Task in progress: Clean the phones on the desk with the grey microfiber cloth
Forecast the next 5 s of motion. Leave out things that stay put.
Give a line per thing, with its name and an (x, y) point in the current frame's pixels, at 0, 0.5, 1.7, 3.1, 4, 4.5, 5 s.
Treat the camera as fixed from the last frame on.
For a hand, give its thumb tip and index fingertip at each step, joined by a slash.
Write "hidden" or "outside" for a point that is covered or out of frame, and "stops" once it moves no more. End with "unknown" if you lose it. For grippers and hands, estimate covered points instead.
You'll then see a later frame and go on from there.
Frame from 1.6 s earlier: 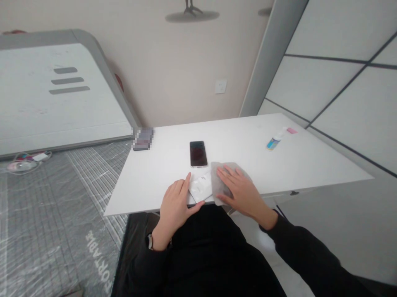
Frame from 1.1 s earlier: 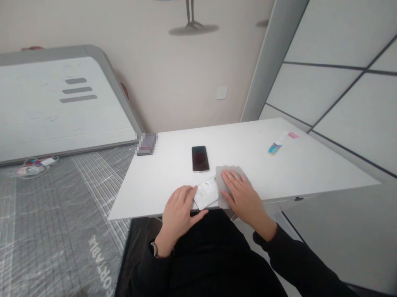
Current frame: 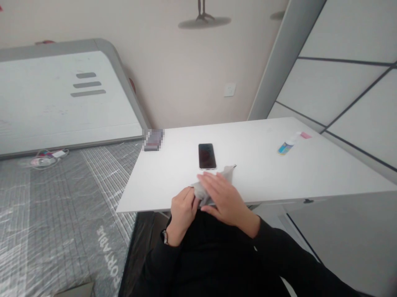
grey microfiber cloth: (212, 186) (228, 171) (222, 170) (215, 181) (213, 182) (214, 183) (212, 187)
left hand: (197, 194)/(200, 193) (200, 193)/(201, 193) (198, 193)/(199, 195) (186, 183)/(194, 179) (198, 188)/(200, 183) (196, 191)/(198, 182) (181, 178)/(191, 175)
right hand: (199, 211)/(196, 178) (205, 193)/(206, 167) (199, 196)/(205, 172) (216, 189)/(205, 169) (215, 188)/(204, 170) (216, 190)/(204, 171) (214, 191)/(202, 174)

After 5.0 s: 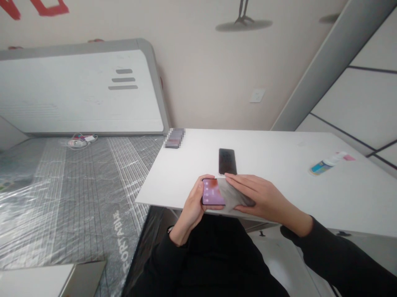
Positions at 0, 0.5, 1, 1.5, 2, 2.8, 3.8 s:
white-backed smartphone: (223, 192) (222, 184) (232, 184) (237, 185) (231, 185) (237, 188) (232, 190)
grey microfiber cloth: (234, 195) (270, 189) (250, 211) (251, 211) (256, 204) (250, 215) (263, 179)
left hand: (205, 180)/(212, 178) (200, 180)/(200, 177) (212, 188)/(204, 178) (214, 193)/(207, 182) (219, 203)/(207, 184) (220, 198)/(212, 180) (228, 196)/(227, 192)
right hand: (236, 199)/(226, 180) (272, 175)/(265, 168) (241, 193)/(237, 178) (243, 194)/(247, 157) (256, 175)/(248, 162) (243, 203)/(247, 157) (265, 184)/(285, 150)

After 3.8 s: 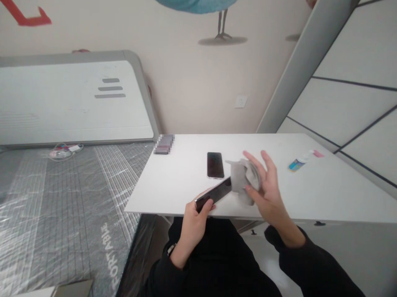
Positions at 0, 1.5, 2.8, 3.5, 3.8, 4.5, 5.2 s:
white-backed smartphone: (218, 192) (228, 194) (227, 198) (219, 196) (223, 191) stops
grey microfiber cloth: (244, 179) (217, 185) (219, 185) (226, 197) (235, 191) (216, 181) (232, 190)
left hand: (215, 198)/(214, 194) (220, 206)/(230, 205) (223, 207)/(230, 202) (218, 201)/(224, 197) (218, 200)/(224, 193) (218, 200)/(224, 195) (217, 199)/(221, 190)
right hand: (246, 184)/(261, 153) (223, 242)/(213, 192) (224, 245)/(217, 189) (214, 235)/(212, 181) (215, 222)/(215, 178) (210, 237)/(210, 181) (212, 222)/(214, 177)

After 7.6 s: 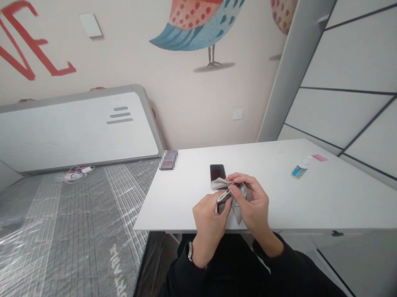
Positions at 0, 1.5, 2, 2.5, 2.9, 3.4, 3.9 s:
grey microfiber cloth: (234, 195) (220, 201) (221, 193) (218, 196) (220, 197) (217, 197) (224, 193)
left hand: (228, 197)/(230, 193) (227, 204)/(230, 200) stops
right hand: (232, 184)/(233, 184) (211, 201)/(213, 193) (211, 197)/(215, 181) (211, 199)/(214, 191) (210, 199)/(218, 192) (210, 200)/(214, 192) (211, 198)/(217, 187)

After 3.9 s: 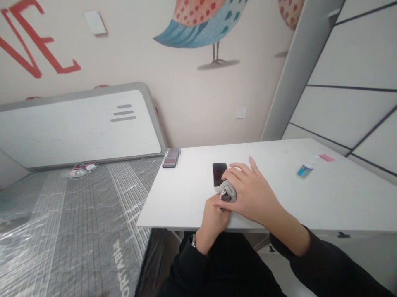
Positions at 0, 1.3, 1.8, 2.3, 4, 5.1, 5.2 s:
white-backed smartphone: (224, 197) hidden (222, 207) (221, 206) (224, 201) stops
grey microfiber cloth: (228, 191) (219, 201) (222, 200) (224, 197) (227, 193) stops
right hand: (214, 196)/(220, 184) (211, 211)/(214, 186) (213, 214)/(214, 180) (214, 215)/(214, 179) (218, 197)/(216, 181) (214, 207)/(216, 174) (216, 205)/(218, 171)

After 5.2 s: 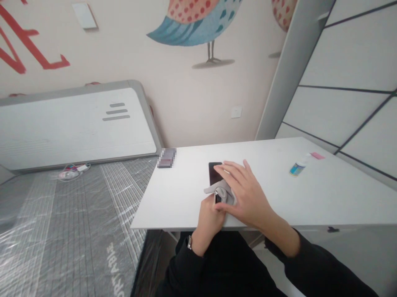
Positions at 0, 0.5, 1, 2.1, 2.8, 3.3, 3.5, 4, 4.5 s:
grey microfiber cloth: (222, 192) (225, 190) (220, 193) (219, 193) (222, 193) (224, 188) (225, 189) (221, 189) (226, 185)
right hand: (212, 204)/(214, 170) (209, 201)/(214, 180) (211, 211)/(211, 177) (208, 211)/(212, 180) (227, 187)/(224, 186) (231, 191)/(230, 196) (235, 187)/(234, 194) (227, 192)/(226, 187) (235, 169)/(240, 179)

